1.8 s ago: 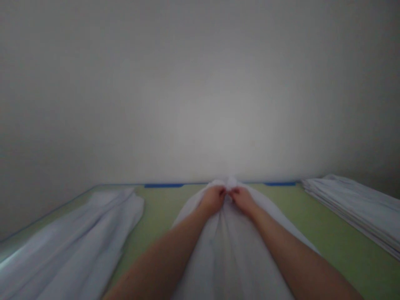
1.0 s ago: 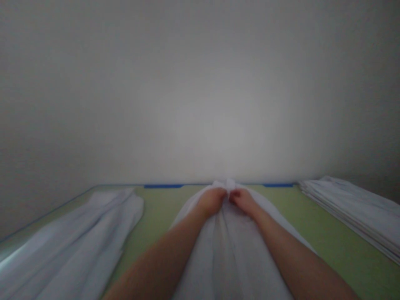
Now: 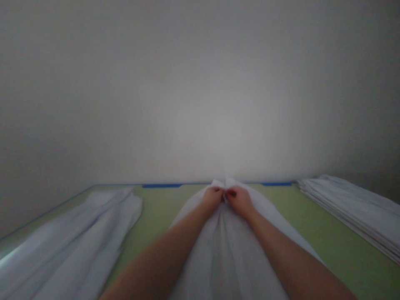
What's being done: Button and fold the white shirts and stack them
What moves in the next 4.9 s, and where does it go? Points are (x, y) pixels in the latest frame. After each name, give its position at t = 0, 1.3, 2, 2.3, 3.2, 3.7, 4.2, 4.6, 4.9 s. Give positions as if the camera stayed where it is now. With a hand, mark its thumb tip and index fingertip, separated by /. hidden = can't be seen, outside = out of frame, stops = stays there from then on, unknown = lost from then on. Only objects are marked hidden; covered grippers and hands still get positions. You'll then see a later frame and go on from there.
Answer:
white button-up shirt: (227, 249) (225, 251) (227, 261) (226, 259) (229, 257) stops
left hand: (224, 191)/(226, 196) (224, 192)/(226, 192) (215, 211)/(214, 212) (216, 211)/(215, 212) (221, 207)/(221, 211) (223, 208)/(223, 217) stops

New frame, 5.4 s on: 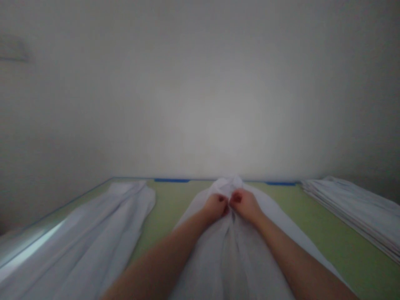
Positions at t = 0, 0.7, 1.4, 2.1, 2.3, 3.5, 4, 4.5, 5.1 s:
left hand: (227, 203)/(229, 209) (226, 200)/(228, 208) (229, 201)/(226, 206) (226, 189)/(224, 192) (227, 188)/(225, 191) (226, 207)/(224, 206) (228, 208)/(226, 208) (225, 206)/(226, 208) (225, 209)/(225, 214)
right hand: (233, 203)/(232, 199) (233, 201)/(234, 200) (232, 200)/(233, 199) (231, 213)/(233, 204) (226, 211)/(232, 206) (233, 201)/(233, 205) (231, 205)/(230, 207) (229, 206)/(228, 211) (230, 211)/(227, 210)

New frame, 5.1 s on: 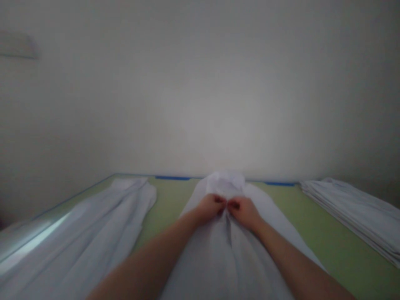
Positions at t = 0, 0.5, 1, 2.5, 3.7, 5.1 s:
left hand: (224, 207)/(224, 211) (228, 205)/(226, 210) (224, 206)/(225, 208) (218, 221)/(219, 222) (222, 218)/(222, 222) (222, 218)/(222, 223)
right hand: (229, 208)/(226, 207) (229, 208)/(228, 209) (227, 208)/(229, 209) (226, 224)/(230, 223) (232, 208)/(232, 213) (228, 220)/(225, 220)

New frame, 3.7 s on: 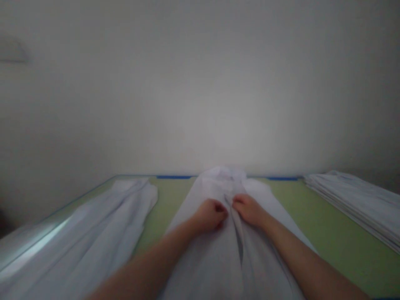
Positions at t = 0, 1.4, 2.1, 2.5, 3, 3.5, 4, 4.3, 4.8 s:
white button-up shirt: (234, 242) (233, 243) (233, 243) (233, 243) (233, 243) (234, 244) (237, 246) (238, 249) (231, 246)
left hand: (225, 215)/(225, 219) (224, 216)/(225, 221) (227, 212)/(225, 219) (226, 212)/(226, 219) (225, 212)/(225, 219) (227, 226)/(223, 225) (236, 255)/(236, 253) (235, 247)/(235, 246) (224, 232)/(226, 230)
right hand: (234, 206)/(235, 211) (230, 217)/(227, 218) (229, 216)/(229, 215) (231, 214)/(231, 218) (232, 214)/(231, 216) (233, 207)/(233, 210) (234, 210)/(234, 212) (233, 211)/(234, 210) (237, 239)/(243, 235)

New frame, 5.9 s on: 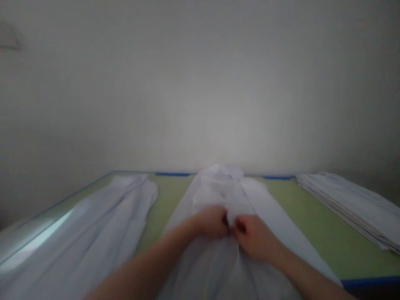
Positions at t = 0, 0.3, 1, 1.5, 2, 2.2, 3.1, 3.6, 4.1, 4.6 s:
white button-up shirt: (233, 240) (233, 241) (235, 242) (238, 244) (246, 247) stops
left hand: (228, 233)/(228, 233) (229, 238)/(227, 236) (229, 237)/(227, 236) (229, 238)/(227, 235) (254, 250)/(247, 249) (253, 252)/(247, 249) (246, 250)/(247, 247) (248, 250)/(245, 247) (249, 249)/(246, 247) (245, 250)/(248, 239)
right hand: (235, 230)/(239, 238) (237, 232)/(240, 240) (250, 218)/(249, 225) (270, 220)/(270, 224) (255, 238)/(259, 248) (256, 243)/(258, 252) (257, 252)/(248, 258) (253, 251)/(252, 259) (261, 253)/(262, 260) (255, 252)/(260, 265)

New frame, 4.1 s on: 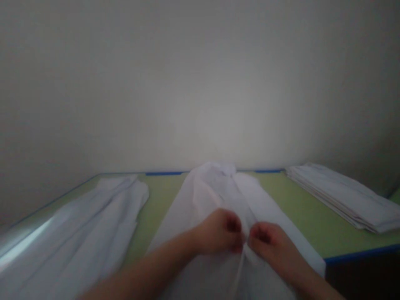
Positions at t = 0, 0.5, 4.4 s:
white button-up shirt: (238, 242) (237, 241) (224, 224)
left hand: (240, 239)/(238, 238) (236, 240)/(240, 230) unknown
right hand: (251, 242)/(252, 249) (246, 242)/(251, 253) (221, 202)/(212, 185)

